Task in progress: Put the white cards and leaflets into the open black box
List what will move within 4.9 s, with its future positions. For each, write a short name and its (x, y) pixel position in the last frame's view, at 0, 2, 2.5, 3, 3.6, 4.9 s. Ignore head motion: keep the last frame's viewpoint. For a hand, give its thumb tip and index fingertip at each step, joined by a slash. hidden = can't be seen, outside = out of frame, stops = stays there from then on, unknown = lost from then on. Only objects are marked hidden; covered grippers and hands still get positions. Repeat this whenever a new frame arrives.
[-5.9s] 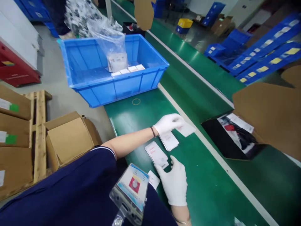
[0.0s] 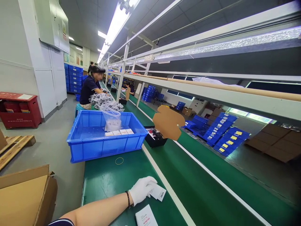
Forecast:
white cards and leaflets: (158, 192) (185, 155) stops
white cards and leaflets: hidden hidden hidden hidden (162, 221) (127, 195)
bubble wrap accessory pouch: hidden outside (182, 171) hidden hidden hidden
left hand: (154, 186)/(156, 184) (159, 159)/(165, 157) (159, 168)/(168, 165) (163, 172)/(171, 164) (161, 214)/(167, 197) (124, 190)/(124, 191)

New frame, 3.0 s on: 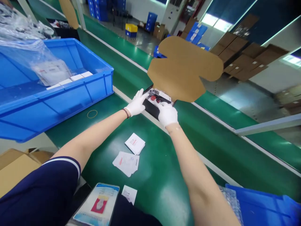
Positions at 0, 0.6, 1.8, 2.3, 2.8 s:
white cards and leaflets: hidden (145, 140) (109, 141) (103, 145) (101, 143)
left hand: (140, 107)/(147, 97) (143, 138)/(146, 125) (103, 140)/(105, 140) (95, 145)/(98, 144) (94, 144)/(99, 143)
right hand: (152, 111)/(153, 106) (150, 141)/(151, 144) (131, 213)/(131, 193) unknown

